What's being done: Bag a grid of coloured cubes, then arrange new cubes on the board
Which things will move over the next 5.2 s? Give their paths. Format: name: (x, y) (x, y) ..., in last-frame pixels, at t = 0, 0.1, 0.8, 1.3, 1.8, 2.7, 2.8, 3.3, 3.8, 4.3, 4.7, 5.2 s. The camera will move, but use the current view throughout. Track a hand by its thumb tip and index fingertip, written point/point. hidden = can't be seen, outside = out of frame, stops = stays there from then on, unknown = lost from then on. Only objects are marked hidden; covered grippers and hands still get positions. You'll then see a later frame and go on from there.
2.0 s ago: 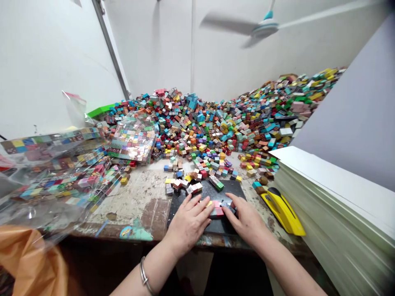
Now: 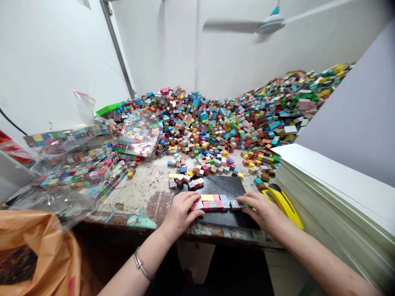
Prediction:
pink and yellow cube block: (210, 202) (210, 203) hidden hidden hidden hidden hidden hidden hidden hidden (194, 202) (194, 202)
green and white cube strip: (237, 204) (237, 206) (231, 210) (231, 210) (231, 210) (231, 210) (231, 210) (231, 210) (234, 214) (233, 208) stops
left hand: (205, 212)/(202, 195) (201, 211)/(201, 197) (219, 227)/(222, 203) stops
right hand: (244, 207)/(235, 201) (241, 209)/(232, 203) (229, 189)/(226, 186) (213, 169)/(218, 163) (210, 168)/(213, 157) (237, 196)/(230, 191) (237, 195)/(232, 192) (238, 203)/(232, 193) (238, 218)/(240, 198) (237, 211)/(231, 198) (230, 193)/(230, 189) (214, 190)/(220, 188)

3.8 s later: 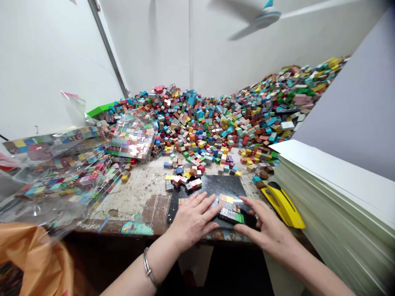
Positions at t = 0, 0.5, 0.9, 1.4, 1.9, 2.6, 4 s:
pink and yellow cube block: hidden hidden (192, 204) (192, 204) (192, 204) (202, 205) (198, 206)
green and white cube strip: (233, 216) (231, 209) (232, 209) (233, 209) (233, 209) (231, 209) (224, 211)
tan patterned cube block: (227, 202) (224, 198) (222, 195) (226, 198) (230, 202) (228, 202) (222, 204)
left hand: (218, 226)/(223, 206) (219, 226)/(224, 205) (226, 228)/(228, 206) (227, 229)/(229, 206) (226, 228)/(228, 206) (201, 218)/(198, 191) (191, 223)/(186, 200)
right hand: (237, 220)/(239, 198) (236, 212)/(229, 199) (228, 194)/(229, 189) (211, 191)/(218, 189) (213, 177)/(220, 180) (229, 211)/(224, 197) (224, 219)/(228, 195)

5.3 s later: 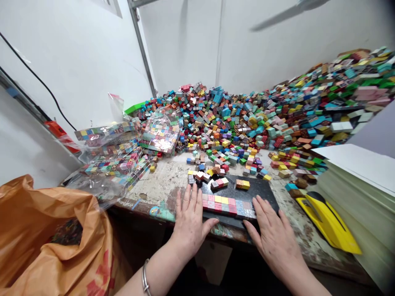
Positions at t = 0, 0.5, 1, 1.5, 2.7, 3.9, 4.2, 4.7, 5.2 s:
yellow and brown cube strip: (243, 184) (243, 184) (243, 184) (243, 184) (243, 184) (243, 184) (249, 185) (271, 219) (271, 215)
left hand: (217, 218)/(202, 190) (223, 224)/(212, 196) (229, 226)/(219, 199) (236, 229)/(226, 201) (262, 240)/(253, 207) (268, 246)/(259, 209) (265, 244)/(259, 209) (258, 241)/(259, 209) (258, 240)/(259, 209)
right hand: (249, 220)/(256, 199) (249, 220)/(256, 199) (249, 219)/(256, 198) (249, 219)/(254, 199) (251, 222)/(266, 198) (256, 200)/(251, 186) (246, 185)/(243, 183) (274, 210)/(267, 200) (271, 221)/(266, 208)

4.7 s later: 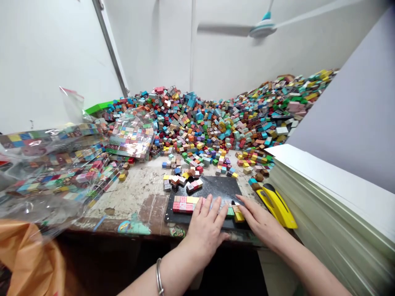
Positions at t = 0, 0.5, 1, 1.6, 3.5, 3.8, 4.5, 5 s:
pink and yellow cube block: (189, 205) (189, 205) (189, 205) (189, 205) (189, 205) (189, 205) (198, 206) (203, 207)
grey and yellow cube block: (167, 183) (167, 183) (167, 183) (167, 183) (148, 200) (175, 213) (212, 205) (212, 207)
grey cube with dark square: hidden hidden hidden (188, 185) (179, 201) hidden hidden hidden
left hand: (229, 235)/(228, 206) (228, 235)/(228, 206) (229, 234)/(222, 202) (164, 210)/(163, 196) (151, 207)/(149, 193) (177, 224)/(177, 199) (215, 217)/(214, 196) (207, 215)/(207, 201)
right hand: (240, 205)/(235, 196) (238, 215)/(234, 203) (226, 194)/(222, 185) (192, 188)/(190, 185) unknown

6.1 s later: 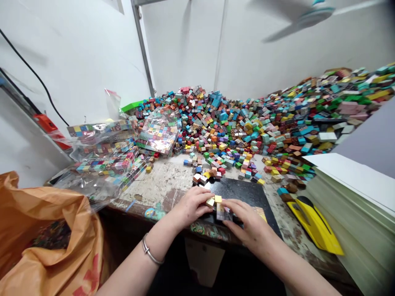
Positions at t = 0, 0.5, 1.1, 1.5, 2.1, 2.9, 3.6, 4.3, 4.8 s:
grey and yellow cube block: (221, 210) (219, 207) (222, 213) (233, 203) (226, 204) (228, 200) (224, 203) stops
left hand: (214, 209)/(217, 195) (212, 208)/(217, 193) (213, 209)/(222, 200) (215, 210)/(221, 200) (215, 208)/(220, 196) (208, 209)/(211, 190) (199, 202)/(201, 187) (201, 205)/(199, 185) (178, 199)/(179, 188)
right hand: (229, 218)/(220, 205) (226, 213)/(218, 202) (218, 217)/(224, 211) (231, 207)/(234, 204) (230, 207)/(227, 202) (227, 203)/(226, 192) (224, 209)/(219, 196) (226, 198)/(224, 188) (215, 173)/(206, 169)

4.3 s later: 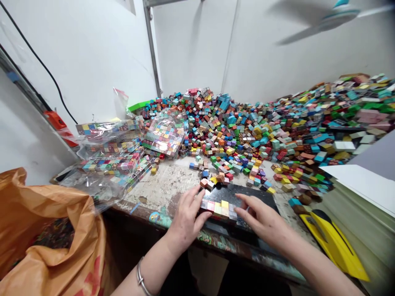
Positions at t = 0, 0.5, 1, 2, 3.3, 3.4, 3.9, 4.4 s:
left hand: (209, 213)/(207, 191) (183, 204)/(185, 193) (184, 205)/(187, 196) (184, 206)/(188, 199) stops
right hand: (236, 207)/(233, 196) (222, 179)/(214, 174) (225, 182)/(223, 179) (220, 167)/(218, 166) (235, 173)/(233, 167) (248, 171)/(247, 166) (243, 166)/(246, 165) (239, 165)/(238, 168)

